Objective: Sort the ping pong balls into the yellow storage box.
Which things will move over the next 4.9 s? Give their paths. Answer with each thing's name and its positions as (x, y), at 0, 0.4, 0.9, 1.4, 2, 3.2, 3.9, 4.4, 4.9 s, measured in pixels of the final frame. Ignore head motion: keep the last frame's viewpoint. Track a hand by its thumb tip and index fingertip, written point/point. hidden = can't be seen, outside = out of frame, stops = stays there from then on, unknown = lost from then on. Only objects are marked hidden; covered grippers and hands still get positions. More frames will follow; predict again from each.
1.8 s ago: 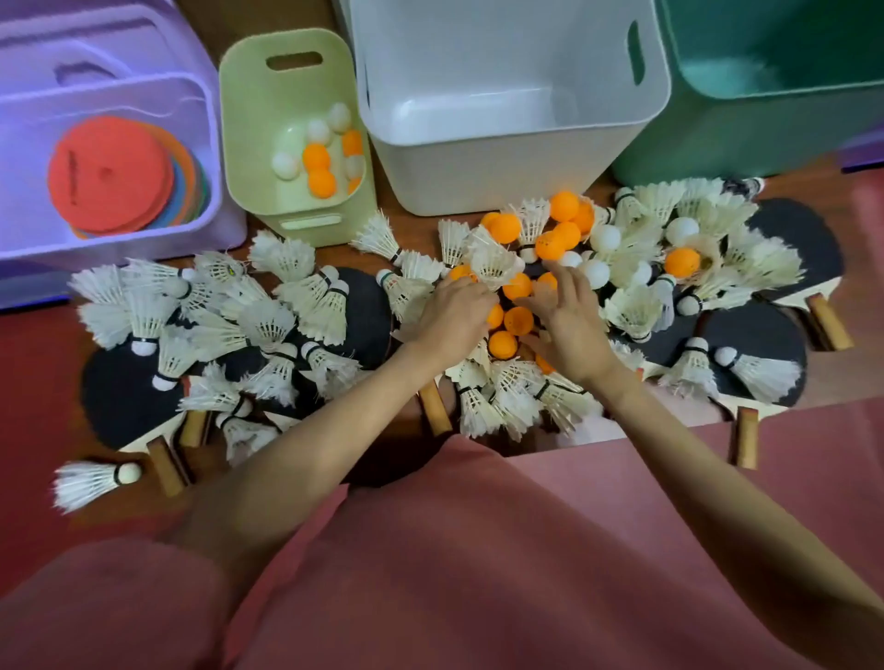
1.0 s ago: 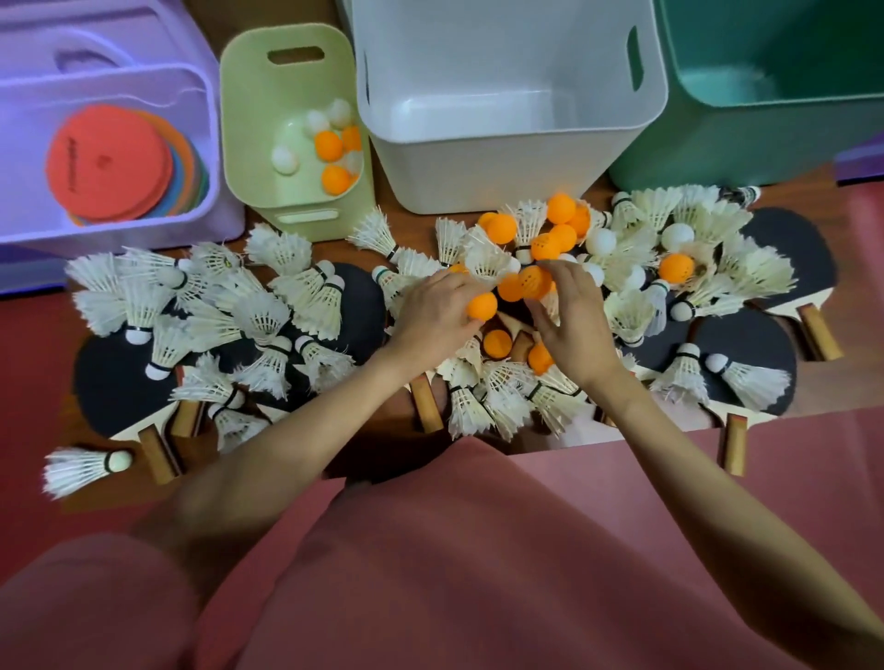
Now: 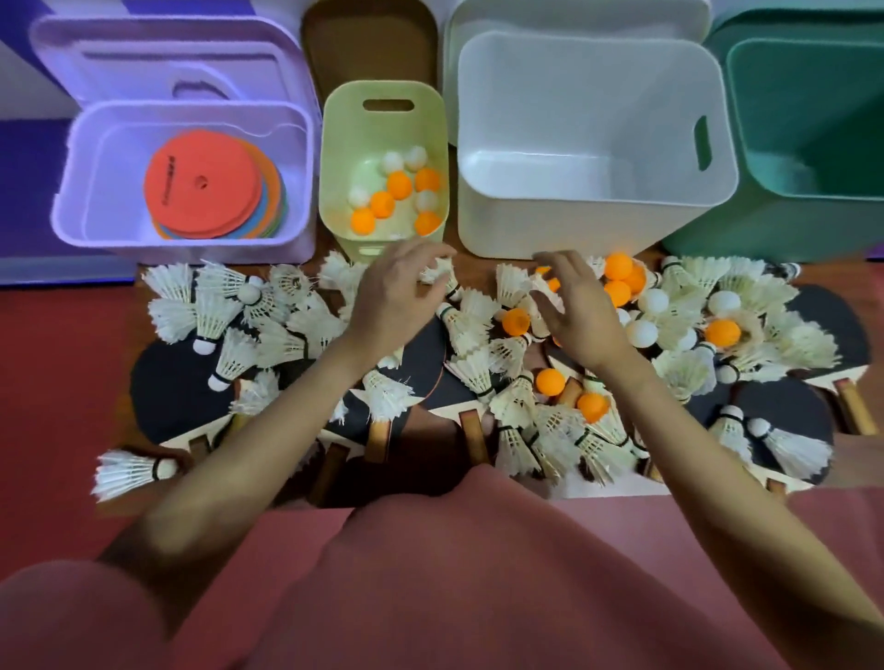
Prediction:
orange ping pong ball: (550, 381) (550, 381) (558, 387) (553, 348) (357, 204) hidden hidden hidden hidden
orange ping pong ball: (593, 406) (593, 406) (593, 406) (597, 381) (423, 199) hidden hidden hidden hidden
orange ping pong ball: (515, 322) (515, 322) (515, 322) (515, 322) (515, 322) (520, 323) (498, 299) (365, 201) hidden
orange ping pong ball: (570, 336) (570, 336) (570, 336) (570, 336) hidden (569, 335) (579, 321) (429, 200) hidden
left hand: (445, 271)/(450, 253) (554, 378)/(560, 360) (547, 380)/(554, 377) (552, 363)/(555, 329) (364, 214)/(347, 184) (525, 326)/(515, 309) (507, 310)/(498, 288) (374, 207)/(358, 183) (465, 238)/(465, 225)
right hand: (535, 292)/(535, 259) (599, 393)/(600, 377) (614, 399)/(613, 389) (599, 385)/(612, 380) (420, 211)/(433, 184) (570, 361)/(582, 333) (576, 334)/(589, 314) (429, 213)/(435, 183) (548, 294)/(547, 277)

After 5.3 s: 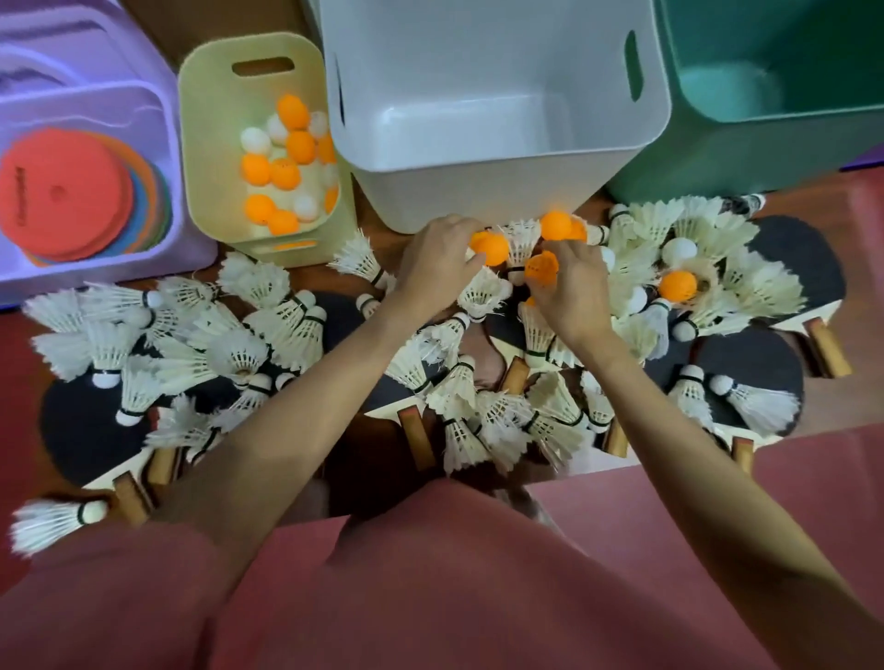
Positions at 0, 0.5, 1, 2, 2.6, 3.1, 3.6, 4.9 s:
orange ping pong ball: (492, 249) (493, 247) (248, 220) hidden hidden hidden hidden hidden
orange ping pong ball: (541, 268) (545, 261) (368, 256) hidden hidden hidden hidden hidden
orange ping pong ball: (541, 306) (541, 306) (541, 306) (541, 306) (548, 306) (421, 235) (225, 170) hidden
white ping pong ball: (588, 299) (588, 299) (588, 299) (587, 296) (580, 294) (505, 274) (296, 179) hidden
left hand: (485, 249)/(482, 226) (506, 259)/(498, 225) (267, 230)/(233, 203) (528, 280)/(525, 262) (539, 302)/(543, 291) (435, 252)/(401, 210) (239, 184)/(199, 150) (566, 294)/(560, 268)
right hand: (533, 275)/(544, 251) (532, 269)/(542, 243) (368, 271)/(363, 238) (578, 310)/(583, 277) (594, 309)/(586, 282) (506, 290)/(509, 263) (296, 195)/(292, 155) (673, 291)/(680, 269)

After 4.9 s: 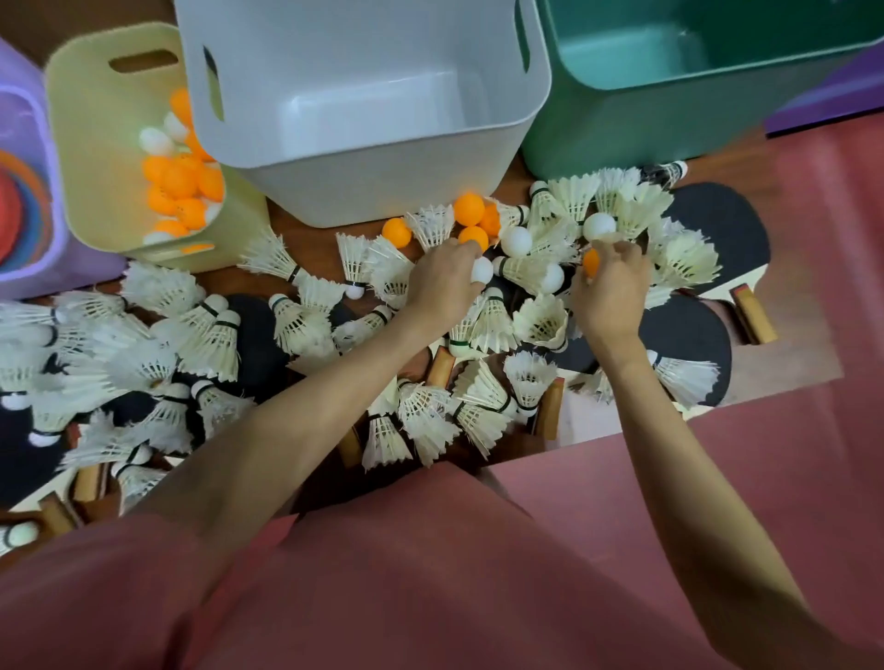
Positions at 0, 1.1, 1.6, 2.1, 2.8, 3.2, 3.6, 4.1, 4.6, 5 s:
white ping pong ball: (479, 271) (145, 226) hidden hidden hidden hidden hidden hidden hidden hidden
orange ping pong ball: (591, 261) (224, 219) hidden hidden hidden hidden hidden hidden hidden hidden
orange ping pong ball: (474, 239) (474, 239) (474, 239) (474, 239) (480, 242) (480, 247) (415, 250) (107, 199) hidden hidden
white ping pong ball: (551, 278) (551, 278) (551, 278) (557, 275) (565, 272) (567, 270) (541, 255) (174, 171) hidden hidden
left hand: (481, 280)/(474, 253) (154, 244)/(123, 216) (132, 226)/(122, 208) (413, 259)/(417, 237) (464, 253)/(467, 236) (470, 264)/(470, 241) (426, 268)/(407, 240) (115, 216)/(79, 184) (206, 230)/(203, 209) (369, 227)/(365, 218)
right hand: (589, 268)/(597, 245) (227, 234)/(226, 200) (235, 234)/(229, 205) (522, 275)/(521, 248) (555, 276)/(567, 254) (548, 276)/(563, 256) (539, 267)/(560, 240) (183, 190)/(175, 146) (351, 249)/(347, 219) (477, 239)/(482, 206)

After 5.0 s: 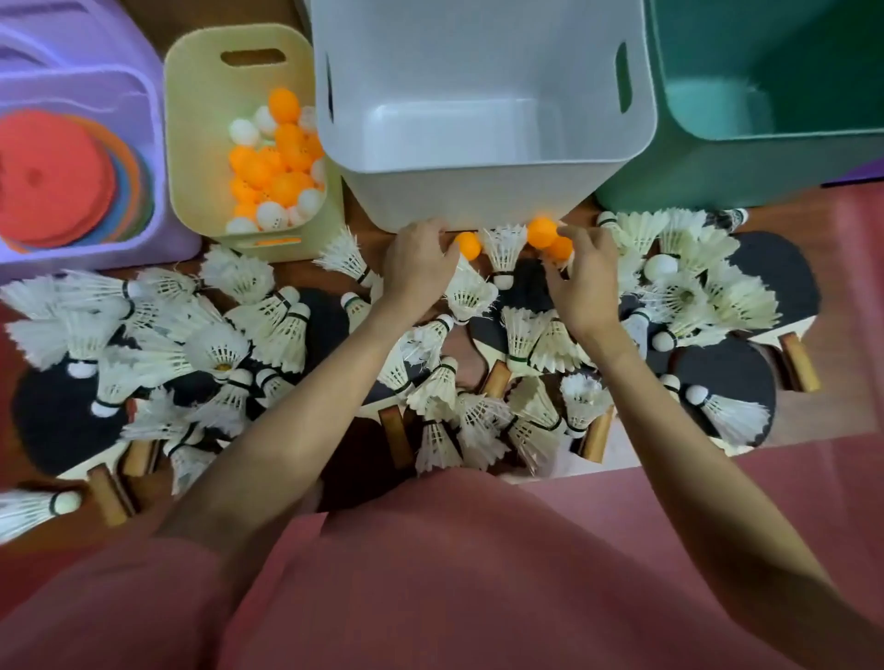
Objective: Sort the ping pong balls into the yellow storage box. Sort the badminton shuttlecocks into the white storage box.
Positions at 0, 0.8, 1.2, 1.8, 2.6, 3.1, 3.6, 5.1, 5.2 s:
orange ping pong ball: (467, 246) (462, 244) (392, 248) (227, 182) hidden hidden hidden hidden hidden
orange ping pong ball: (541, 232) (543, 233) (493, 235) (273, 183) hidden hidden hidden hidden hidden
orange ping pong ball: (558, 249) (558, 249) (558, 249) (558, 249) (558, 249) (524, 232) (526, 233) hidden hidden
left hand: (454, 239)/(447, 230) (474, 241)/(463, 240) (404, 254)/(387, 232) (227, 189)/(195, 161) (496, 223)/(484, 230) (538, 233)/(513, 248) (533, 229)/(524, 243) (488, 292)/(491, 261) (517, 294)/(521, 263)
right hand: (553, 262)/(561, 231) (544, 245)/(558, 222) (486, 246)/(506, 226) (276, 196)/(284, 153) (592, 271)/(609, 248) (593, 274)/(595, 263) (591, 267)/(604, 248) (630, 296)/(642, 274) (653, 288)/(673, 264)

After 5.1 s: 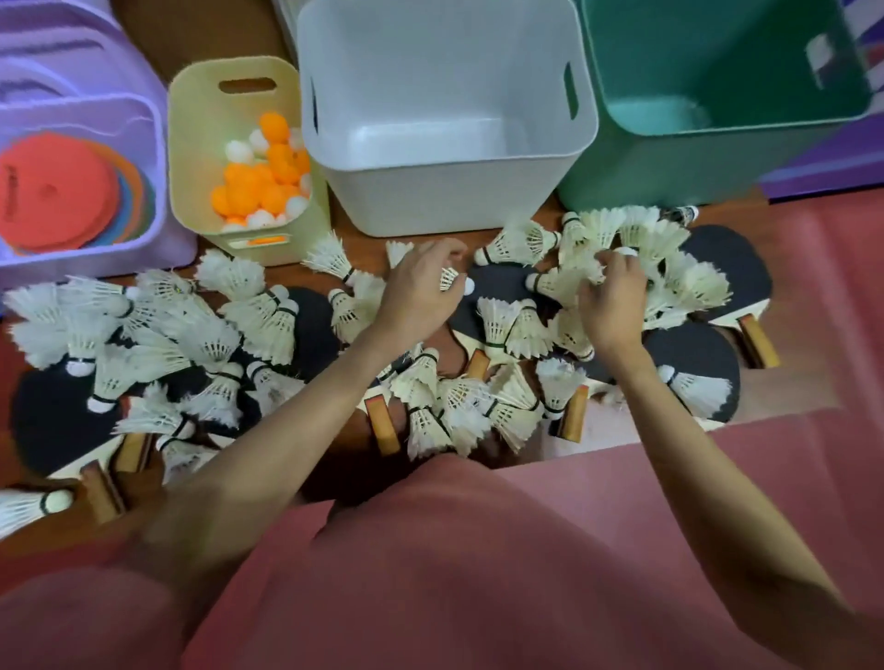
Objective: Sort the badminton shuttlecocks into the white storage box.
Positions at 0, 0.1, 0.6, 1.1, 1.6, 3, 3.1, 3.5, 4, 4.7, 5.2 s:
white ping pong ball: (626, 253) hidden hidden hidden (403, 224) hidden hidden hidden hidden hidden hidden
white feather shuttlecock: (450, 279) (450, 279) (487, 255) (496, 250) (359, 282) (281, 310) (285, 312) (264, 328) (249, 348) (227, 375) (212, 380)
white feather shuttlecock: hidden hidden hidden hidden (410, 287) (294, 275) (284, 286) (269, 313) (242, 330) (210, 367) (195, 370)
white feather shuttlecock: hidden hidden hidden hidden hidden (334, 366) (334, 366) (334, 366) (327, 321) (203, 351) (182, 355)
left hand: (459, 275)/(462, 248) (487, 277)/(489, 250) (504, 254)/(502, 229) (512, 260)/(496, 238) (376, 298)/(345, 278) (271, 341)/(240, 309) (280, 339)/(246, 306) (270, 353)/(243, 324) (242, 374)/(227, 350) (212, 421)/(182, 380) (197, 428)/(164, 387)
right hand: (592, 279)/(602, 260) (613, 272)/(629, 251) (624, 263)/(623, 254) (632, 255)/(624, 242) (403, 232)/(407, 203) (302, 256)/(301, 257) (289, 271)/(286, 270) (345, 310)/(333, 298) (350, 332)/(342, 332) (189, 377)/(197, 348) (270, 398)/(267, 390)

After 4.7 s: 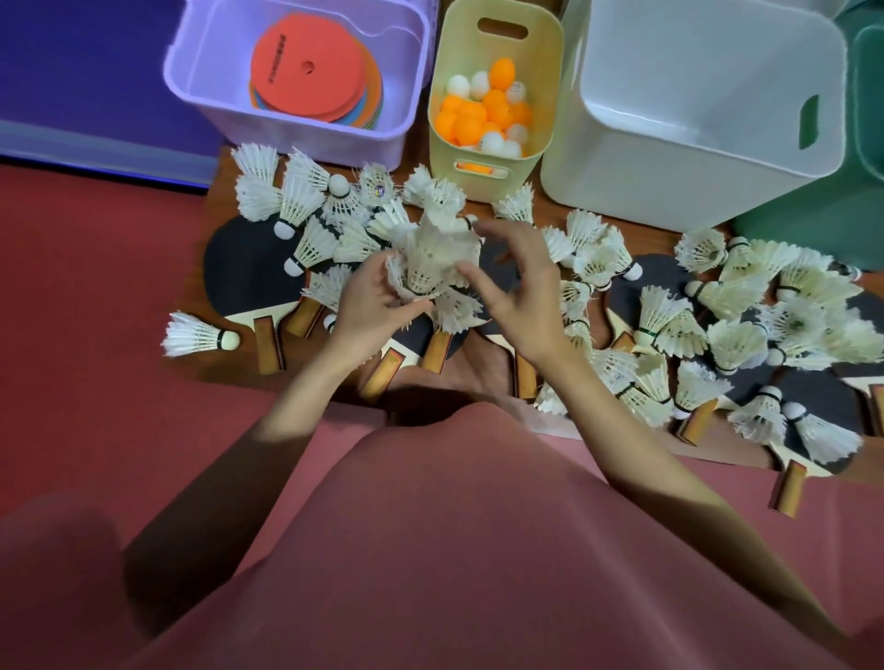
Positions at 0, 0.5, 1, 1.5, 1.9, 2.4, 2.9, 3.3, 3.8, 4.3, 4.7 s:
white feather shuttlecock: (413, 279) (394, 280) (450, 253) (544, 154) (636, 51) (602, 109) (588, 124) (580, 114) stops
white feather shuttlecock: (425, 264) (404, 263) (474, 239) (588, 140) (682, 43) (635, 91) (614, 117) (605, 113) stops
white feather shuttlecock: (443, 244) (415, 244) (499, 219) (631, 129) (724, 37) (658, 79) (635, 112) stops
white feather shuttlecock: (456, 309) (451, 306) (570, 224) (621, 148) (705, 76) (647, 94) (639, 120) (646, 115) stops
left hand: (425, 309)/(411, 265) (406, 311)/(387, 267) (467, 282)/(457, 227) (587, 172)/(595, 105) (671, 60)/(669, 21) (617, 98)/(616, 79) (591, 92)/(594, 90) (664, 69)/(662, 48) (609, 252)/(622, 237) (534, 324)/(598, 329) (544, 336)/(587, 339)
right hand: (466, 257)/(474, 235) (457, 310)/(454, 302) (619, 221)/(609, 230) (693, 113)/(695, 114) (790, 46)/(795, 39) (718, 74)/(698, 78) (671, 108)/(667, 108) (713, 92)/(719, 68) (670, 285)/(671, 266) (582, 407)/(583, 384) (605, 385)/(598, 387)

